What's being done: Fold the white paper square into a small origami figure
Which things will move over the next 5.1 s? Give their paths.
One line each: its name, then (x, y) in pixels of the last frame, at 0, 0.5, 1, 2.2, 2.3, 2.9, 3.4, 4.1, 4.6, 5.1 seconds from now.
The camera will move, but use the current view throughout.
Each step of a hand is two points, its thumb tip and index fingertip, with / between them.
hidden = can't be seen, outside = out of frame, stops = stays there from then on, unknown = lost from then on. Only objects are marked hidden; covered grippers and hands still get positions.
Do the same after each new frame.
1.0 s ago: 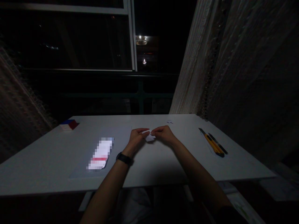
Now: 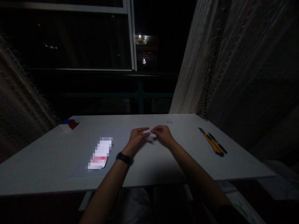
small folded white origami paper: (150, 136) (150, 136) (150, 136) (149, 138) (149, 139) (149, 140) (149, 140) (152, 142) stops
left hand: (151, 133)/(149, 129) (150, 133)/(149, 129) (150, 133)/(149, 128) (150, 131)/(149, 130) (150, 131)/(150, 131) (149, 131)/(149, 133) (148, 132)/(149, 134) (152, 134)/(152, 135) stops
right hand: (151, 131)/(152, 132) (151, 132)/(152, 132) (151, 133)/(152, 132) (150, 133)/(152, 133) (149, 134)/(151, 134) (148, 135)/(151, 132) (149, 139)/(150, 132) (151, 141)/(152, 133) (150, 138)/(152, 132) (150, 138)/(152, 132)

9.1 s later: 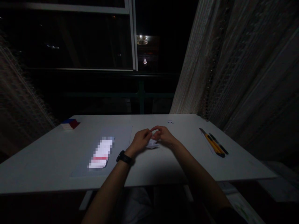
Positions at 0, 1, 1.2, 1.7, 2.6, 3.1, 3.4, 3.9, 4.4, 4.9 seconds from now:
small folded white origami paper: (152, 143) (152, 144) (152, 143) (152, 144) (152, 144) (152, 145) (152, 143) (152, 142) (153, 144) (149, 131)
left hand: (152, 134)/(151, 138) (153, 135)/(151, 139) (152, 134)/(151, 139) (152, 135)/(151, 139) (153, 136)/(151, 140) (153, 136)/(151, 140) (153, 135)/(150, 139) (152, 133)/(151, 137) (154, 136)/(151, 140) (146, 127)/(145, 130)
right hand: (152, 139)/(151, 132) (155, 139)/(154, 131) (155, 138)/(153, 131) (153, 143)/(150, 131) (155, 141)/(153, 132) (156, 140)/(155, 133) (155, 139)/(154, 132) (152, 140)/(151, 130) (151, 144)/(150, 134) (151, 134)/(152, 125)

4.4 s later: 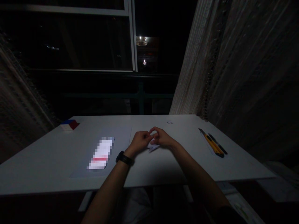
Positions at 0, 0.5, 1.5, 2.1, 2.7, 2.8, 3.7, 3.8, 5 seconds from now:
small folded white origami paper: (153, 144) (149, 131) (153, 135) (152, 134) (152, 136) (152, 135) (152, 136) (152, 136) (152, 133)
left hand: (153, 137)/(151, 140) (146, 128)/(145, 131) (150, 131)/(148, 138) (149, 130)/(148, 136) (150, 131)/(149, 137) (150, 131)/(149, 138) (152, 131)/(150, 138) (152, 131)/(150, 138) (150, 131)/(150, 134)
right hand: (151, 144)/(150, 134) (150, 134)/(151, 125) (153, 135)/(154, 129) (153, 140)/(149, 133) (151, 138)/(149, 134) (151, 139)/(149, 134) (150, 139)/(149, 139) (150, 140)/(149, 138) (148, 138)/(150, 133)

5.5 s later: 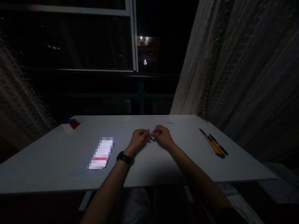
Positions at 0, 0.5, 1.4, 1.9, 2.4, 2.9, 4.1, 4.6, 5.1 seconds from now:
right hand: (150, 133)/(153, 134) (151, 133)/(152, 134) (154, 132)/(153, 123) (151, 135)/(152, 127) (150, 136)/(151, 127) (150, 138)/(150, 127) (152, 137)/(151, 128) (152, 137)/(151, 129) (151, 141)/(149, 129)

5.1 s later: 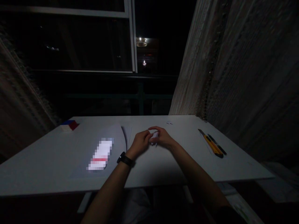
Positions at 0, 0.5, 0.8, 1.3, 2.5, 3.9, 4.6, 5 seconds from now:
right hand: (151, 142)/(149, 130) (151, 143)/(150, 131) (150, 139)/(151, 130) (152, 137)/(152, 133) (151, 136)/(152, 136) (152, 132)/(154, 130) stops

